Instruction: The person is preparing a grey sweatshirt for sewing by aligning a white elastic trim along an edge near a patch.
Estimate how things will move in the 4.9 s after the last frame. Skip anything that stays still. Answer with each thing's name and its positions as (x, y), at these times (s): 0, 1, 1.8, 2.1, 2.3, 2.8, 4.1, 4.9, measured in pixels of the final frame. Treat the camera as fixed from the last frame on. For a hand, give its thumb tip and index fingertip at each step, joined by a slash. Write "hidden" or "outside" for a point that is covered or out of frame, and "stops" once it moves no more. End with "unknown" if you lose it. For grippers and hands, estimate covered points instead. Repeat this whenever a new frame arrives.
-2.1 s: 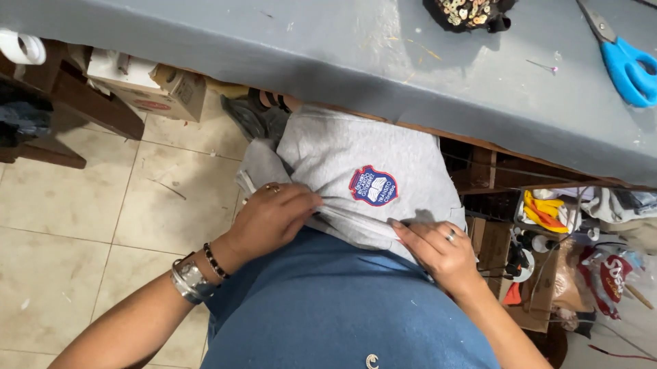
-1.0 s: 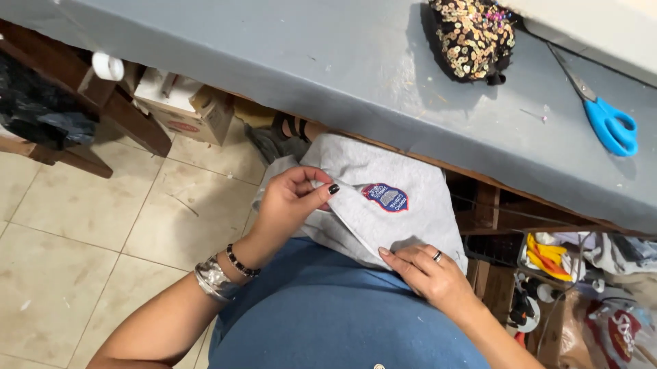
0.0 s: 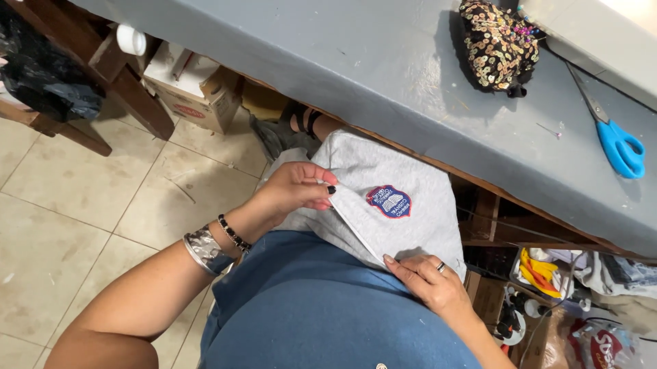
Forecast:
grey sweatshirt with patch and white trim: (374, 203) (403, 213) (381, 205) (376, 212) (379, 211) (380, 216) (373, 216) (382, 201)
left hand: (333, 192)/(337, 184) (309, 103)/(313, 77) (204, 112)/(202, 90) (205, 172)/(202, 163) (213, 175)/(210, 164) (216, 181)/(216, 168) (271, 165)/(276, 151) (267, 149)/(267, 136)
right hand: (400, 271)/(391, 259) (483, 258)/(481, 240) (491, 280)/(494, 266) (474, 280)/(486, 265) (473, 283)/(487, 271) (477, 276)/(485, 287) (465, 299)/(466, 276) (300, 188)/(292, 166)

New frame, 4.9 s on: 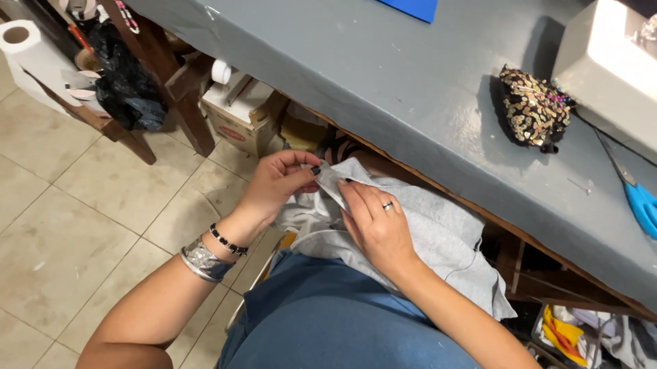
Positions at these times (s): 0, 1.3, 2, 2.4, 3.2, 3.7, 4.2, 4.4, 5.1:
grey sweatshirt with patch and white trim: (416, 228) (390, 230) (398, 233) (415, 235) (415, 237) (411, 241) (413, 242) (413, 239) (407, 237)
left hand: (319, 170)/(319, 159) (376, 275)/(380, 261) (372, 267)/(376, 260) (392, 277)/(405, 263) (398, 285)/(400, 289) (372, 296)/(403, 289) (391, 305)/(398, 298) (390, 302)/(402, 299) (383, 296)/(392, 292)
right hand: (342, 207)/(339, 186) (409, 277)/(399, 260) (418, 292)/(419, 268) (430, 292)/(427, 284) (435, 303)/(435, 298) (436, 312)/(430, 299) (440, 323)/(434, 312) (437, 327)/(433, 308) (407, 312)/(407, 298)

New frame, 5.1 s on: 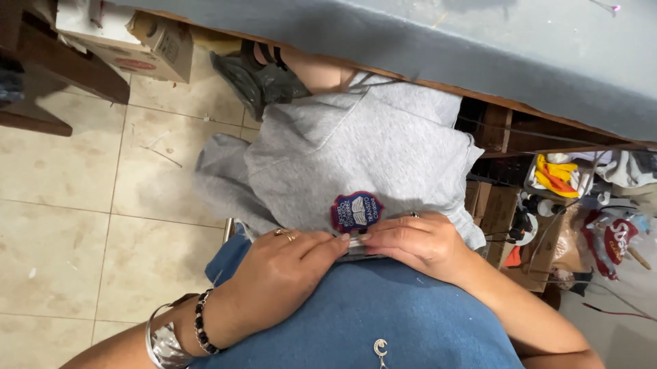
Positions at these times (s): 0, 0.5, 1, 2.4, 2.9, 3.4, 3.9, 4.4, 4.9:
grey sweatshirt with patch and white trim: (351, 164) (345, 166) (346, 167) (340, 167) (338, 170) (337, 169) (324, 172) stops
left hand: (335, 251)/(346, 243) (341, 258)/(335, 243) (324, 263)/(341, 256) (320, 268)/(321, 265) (327, 267)/(331, 233) (324, 262)/(328, 247) (322, 267)/(327, 231) (326, 272)/(332, 226) (321, 267)/(329, 229)
right hand: (371, 254)/(367, 239) (375, 257)/(366, 246) (372, 266)/(367, 253) (353, 265)/(345, 248) (358, 259)/(349, 246) (358, 257)/(346, 244) (338, 259)/(316, 254) (332, 273)/(321, 260) (332, 269)/(329, 253)

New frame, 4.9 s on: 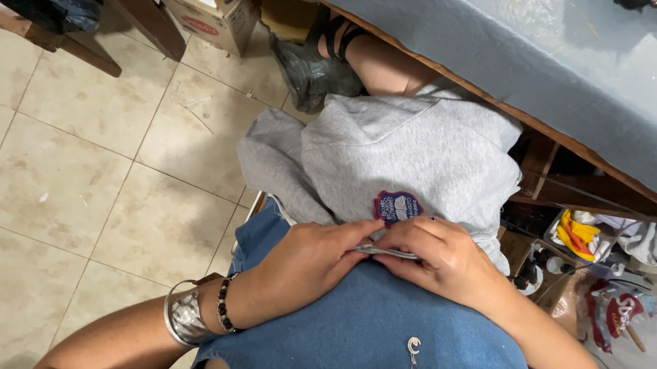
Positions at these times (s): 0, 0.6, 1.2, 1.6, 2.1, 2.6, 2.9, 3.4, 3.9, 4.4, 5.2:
grey sweatshirt with patch and white trim: (390, 169) (393, 167) (391, 167) (391, 167) (394, 167) (395, 167) (398, 167) (401, 168) (398, 167) (402, 168) (406, 168)
left hand: (366, 257)/(382, 224) (370, 258)/(384, 225) (368, 259)/(383, 221) (370, 255)/(383, 223) (369, 254)/(386, 223) (364, 249)/(373, 236) (365, 251)/(379, 232) (366, 253)/(380, 231) (367, 253)/(382, 232) (367, 250)/(378, 242) (367, 244)/(376, 242)
right hand: (380, 261)/(381, 245) (387, 254)/(387, 244) (394, 249)/(377, 240) (388, 244)/(377, 240) (383, 252)/(384, 240) (402, 257)/(399, 243) (405, 256)/(398, 242) (408, 251)/(392, 240) (403, 254)/(388, 240) (401, 262)/(396, 247) (403, 256)/(390, 245)

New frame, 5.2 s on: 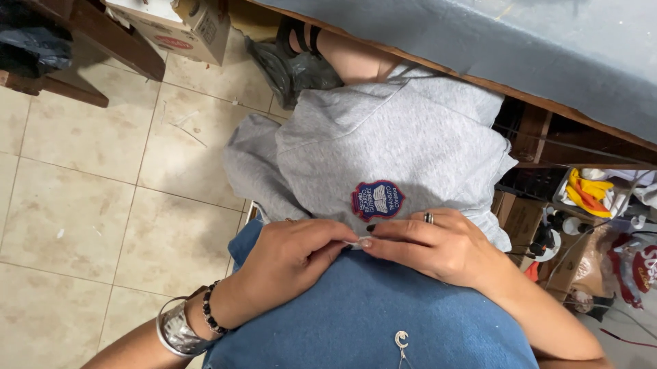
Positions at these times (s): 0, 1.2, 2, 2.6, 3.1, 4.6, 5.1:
right hand: (385, 249)/(369, 240) (405, 255)/(395, 249) (391, 241)/(377, 234) (387, 251)/(381, 238) (382, 259)/(379, 234) (383, 243)/(376, 225) (383, 251)/(380, 231)

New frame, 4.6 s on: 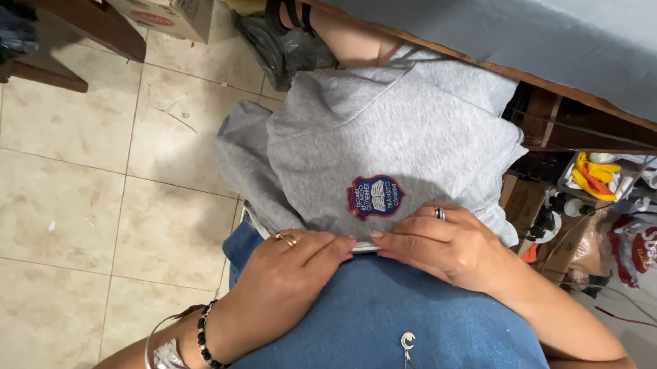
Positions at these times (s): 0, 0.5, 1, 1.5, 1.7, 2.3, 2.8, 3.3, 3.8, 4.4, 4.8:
grey sweatshirt with patch and white trim: (373, 152) (374, 153) (374, 153) (378, 150) (377, 151) (382, 152) (379, 152) (377, 152) (376, 154) (375, 154) (403, 145)
left hand: (347, 257)/(351, 242) (349, 255)/(356, 237) (347, 251)/(351, 242) (344, 258)/(351, 244) (350, 257)/(352, 241) (347, 262)/(363, 250) (356, 260)/(357, 253) (342, 257)/(361, 243) (342, 261)/(356, 241) (335, 249)/(351, 240) (400, 238)/(403, 229)
right hand: (385, 256)/(377, 238) (385, 263)/(381, 243) (393, 259)/(387, 244) (411, 258)/(406, 245) (413, 260)/(405, 246) (407, 261)/(403, 245) (392, 253)/(382, 240) (408, 254)/(391, 246) (398, 264)/(387, 249) (404, 256)/(392, 237) (468, 254)/(462, 226)

